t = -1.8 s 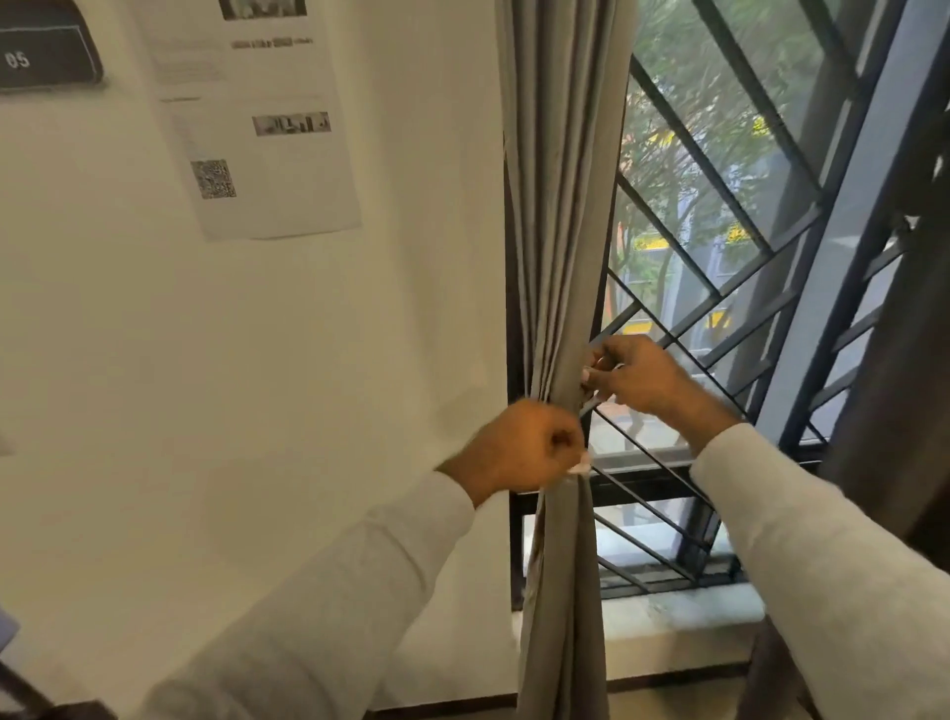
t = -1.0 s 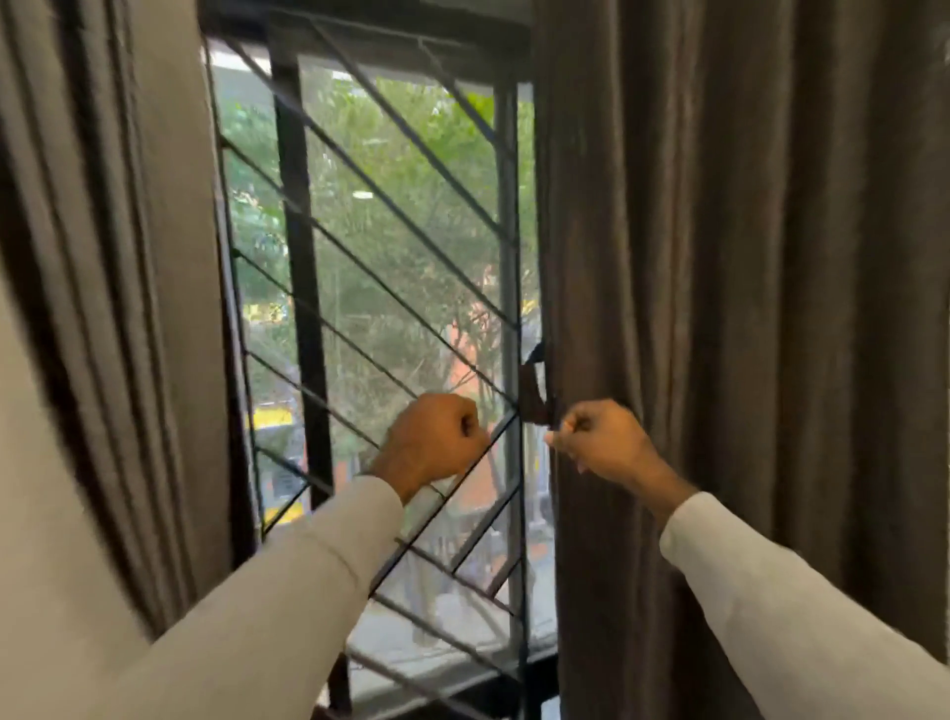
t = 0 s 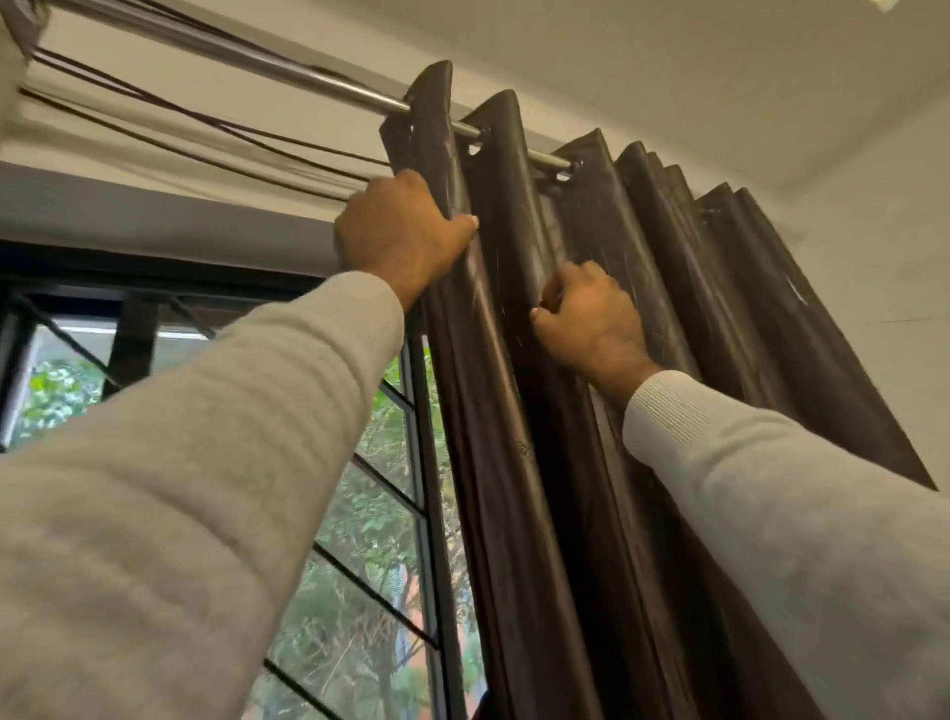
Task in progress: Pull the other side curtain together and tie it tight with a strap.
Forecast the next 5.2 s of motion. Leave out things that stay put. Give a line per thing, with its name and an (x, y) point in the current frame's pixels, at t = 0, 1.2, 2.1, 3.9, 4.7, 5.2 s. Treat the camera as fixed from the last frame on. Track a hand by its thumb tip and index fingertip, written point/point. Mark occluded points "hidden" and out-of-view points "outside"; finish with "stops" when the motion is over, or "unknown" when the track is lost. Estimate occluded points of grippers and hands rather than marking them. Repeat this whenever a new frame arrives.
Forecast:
dark brown curtain: (572, 460) (448, 386) (460, 369) (433, 357) (543, 416) (542, 609)
left hand: (480, 212)/(416, 203) (368, 181)/(361, 200) (385, 188)/(394, 195) (395, 99)/(415, 138) unknown
right hand: (532, 308)/(550, 294) (409, 232)/(389, 207) (433, 223)/(408, 197) (495, 145)/(464, 149) (503, 311)/(442, 320) (507, 544)/(453, 549)

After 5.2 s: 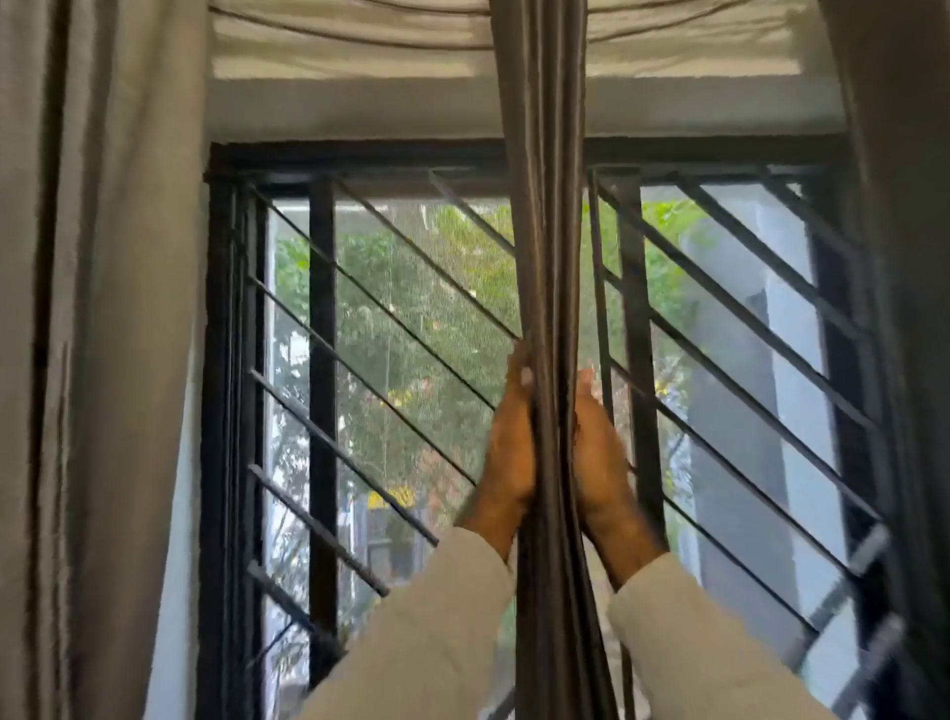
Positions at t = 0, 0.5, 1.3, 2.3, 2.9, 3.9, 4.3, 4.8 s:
dark brown curtain: (552, 401) (586, 507) (599, 491) (628, 551) (604, 544) (599, 550) (603, 569) (602, 578)
left hand: (527, 376)/(561, 371) (557, 528)/(525, 501) (548, 556)/(540, 522) (583, 588)/(559, 616) (562, 598)/(552, 592) (569, 581)/(562, 547) (598, 563)/(571, 513) (589, 564)/(565, 534)
right hand: (574, 372)/(533, 373) (620, 534)/(631, 488) (624, 585)/(624, 546) (651, 677)/(627, 636) (596, 687)/(582, 629) (658, 610)/(660, 595) (611, 694)/(587, 620) (635, 582)/(635, 575)

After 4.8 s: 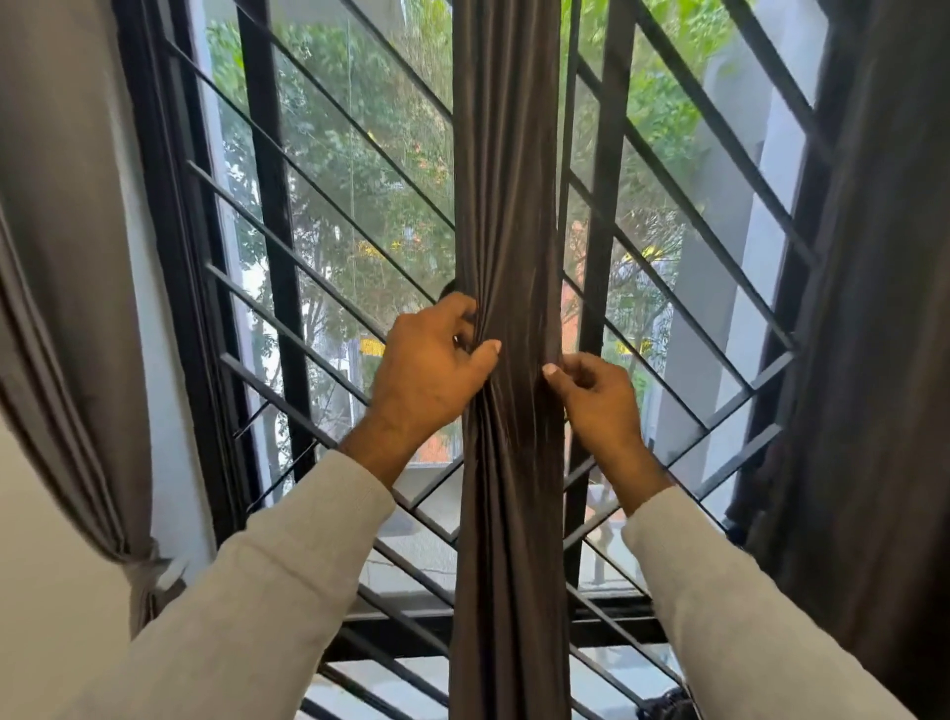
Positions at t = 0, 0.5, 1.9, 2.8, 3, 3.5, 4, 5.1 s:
dark brown curtain: (515, 356) (533, 358) (514, 375) (501, 369) (494, 373) (486, 362) (474, 368) (469, 329)
dark brown tie strap: (450, 291) (450, 291) hidden hidden hidden hidden hidden (503, 352)
left hand: (498, 336)/(482, 314) (506, 338)/(492, 322) (522, 329)/(493, 323) (511, 338)/(488, 308) (482, 334)/(483, 294) (488, 315)/(478, 322) (476, 333)/(468, 309) (474, 337)/(469, 325)
right hand: (548, 366)/(550, 362) (592, 367)/(590, 371) (534, 398)/(509, 378) (520, 399)/(502, 376) (522, 360)/(528, 335) (493, 403)/(484, 370) (500, 351)/(505, 337) (497, 312)/(500, 309)

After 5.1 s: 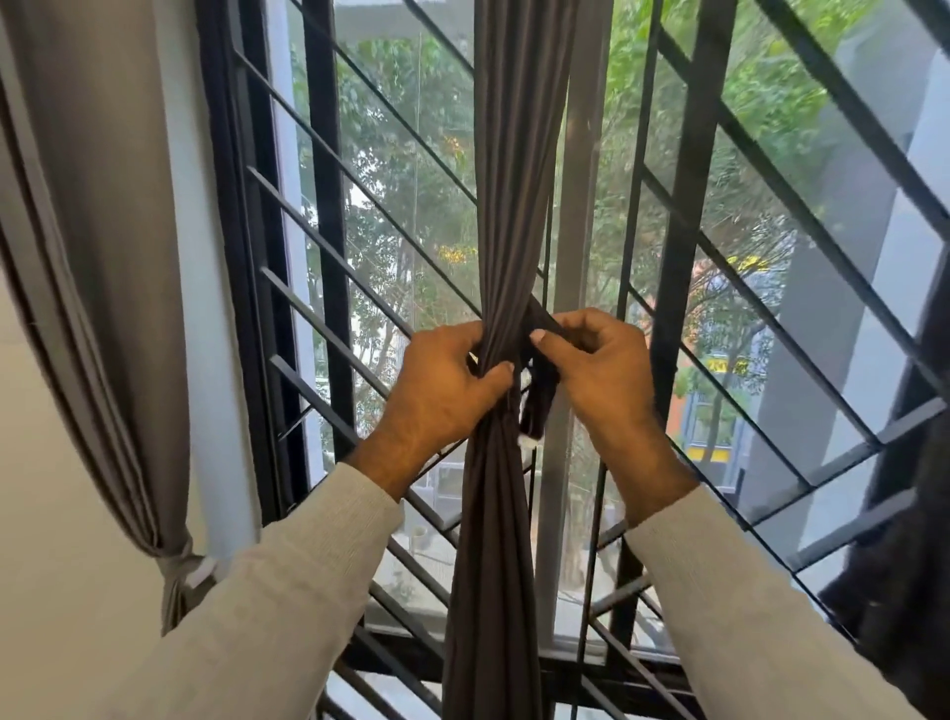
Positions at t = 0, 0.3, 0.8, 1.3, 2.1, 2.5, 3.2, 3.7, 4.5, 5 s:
dark brown curtain: (505, 349) (515, 355) (557, 358) (551, 352) (557, 367) (516, 360) (551, 346) (559, 288) (530, 275) (513, 258)
dark brown tie strap: (540, 379) (544, 389) (501, 321) (582, 362) (622, 337) (563, 255) (520, 276) (444, 354) stops
left hand: (507, 359)/(506, 344) (519, 372)/(517, 360) (478, 344)/(447, 328) (525, 353)/(512, 347) (571, 316)/(594, 303) (538, 263)/(528, 273) (517, 285)/(503, 275) (507, 128)/(477, 143) (477, 125)/(427, 85) (489, 154)/(483, 153)
right hand: (538, 331)/(542, 327) (528, 311)/(514, 311) (546, 314)/(538, 316) (598, 329)/(581, 321) (579, 373)/(580, 337) (554, 366)/(542, 361) (588, 345)/(630, 311) (619, 136)/(631, 144) (534, 207)/(564, 209) (553, 231)/(547, 216)

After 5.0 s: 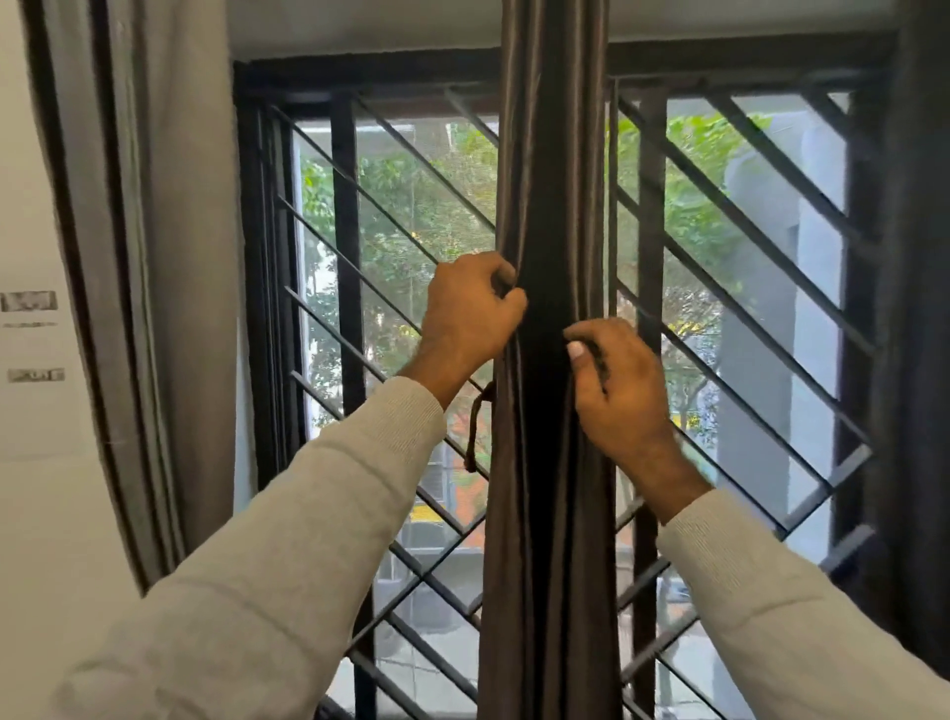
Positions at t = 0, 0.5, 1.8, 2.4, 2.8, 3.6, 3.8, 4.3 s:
dark brown curtain: (546, 364) (550, 369) (575, 390) (566, 401) (572, 395) (557, 394) (555, 397) (555, 402)
left hand: (523, 289)/(516, 287) (515, 301)/(521, 291) (534, 331)/(542, 325) (541, 341)/(543, 329) (581, 319)/(565, 334) (584, 329)/(558, 337) (561, 355)/(538, 327) (532, 354)/(516, 312)
right hand: (579, 344)/(572, 332) (583, 359)/(566, 341) (617, 399)/(621, 391) (601, 398)/(612, 385) (561, 440)/(556, 411) (566, 440)/(563, 408) (587, 420)/(573, 409) (592, 411)/(599, 412)

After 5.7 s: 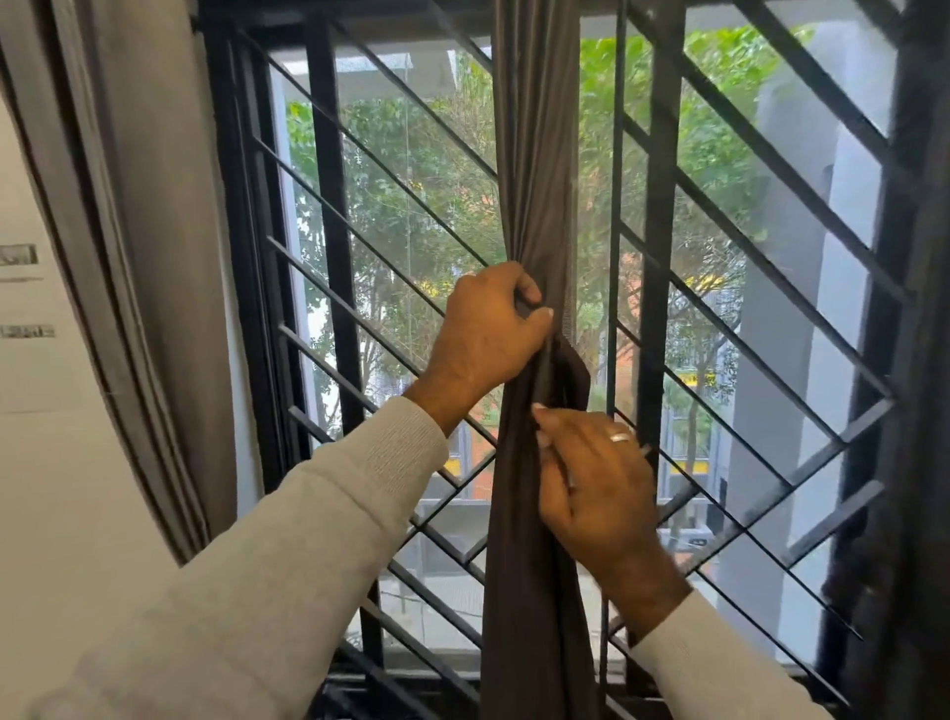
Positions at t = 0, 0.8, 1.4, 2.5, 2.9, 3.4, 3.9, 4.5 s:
dark brown curtain: (540, 364) (588, 361) (577, 362) (602, 385) (579, 359) (595, 361) (591, 364) (599, 371)
dark brown tie strap: (473, 401) (473, 401) (520, 401) (643, 359) (629, 313) (648, 327) (615, 317) (602, 323)
left hand: (546, 309)/(532, 302) (559, 304)/(550, 302) (522, 384)/(520, 364) (602, 342)/(629, 339) (617, 320)/(599, 297) (599, 316)/(614, 296) (587, 313)/(622, 239) (591, 328)/(600, 286)
right hand: (556, 436)/(548, 405) (550, 354)/(570, 338) (555, 355)/(564, 342) (615, 394)/(598, 409) (625, 398)/(623, 380) (642, 360)/(640, 352) (620, 342)/(624, 310) (615, 318)/(646, 340)

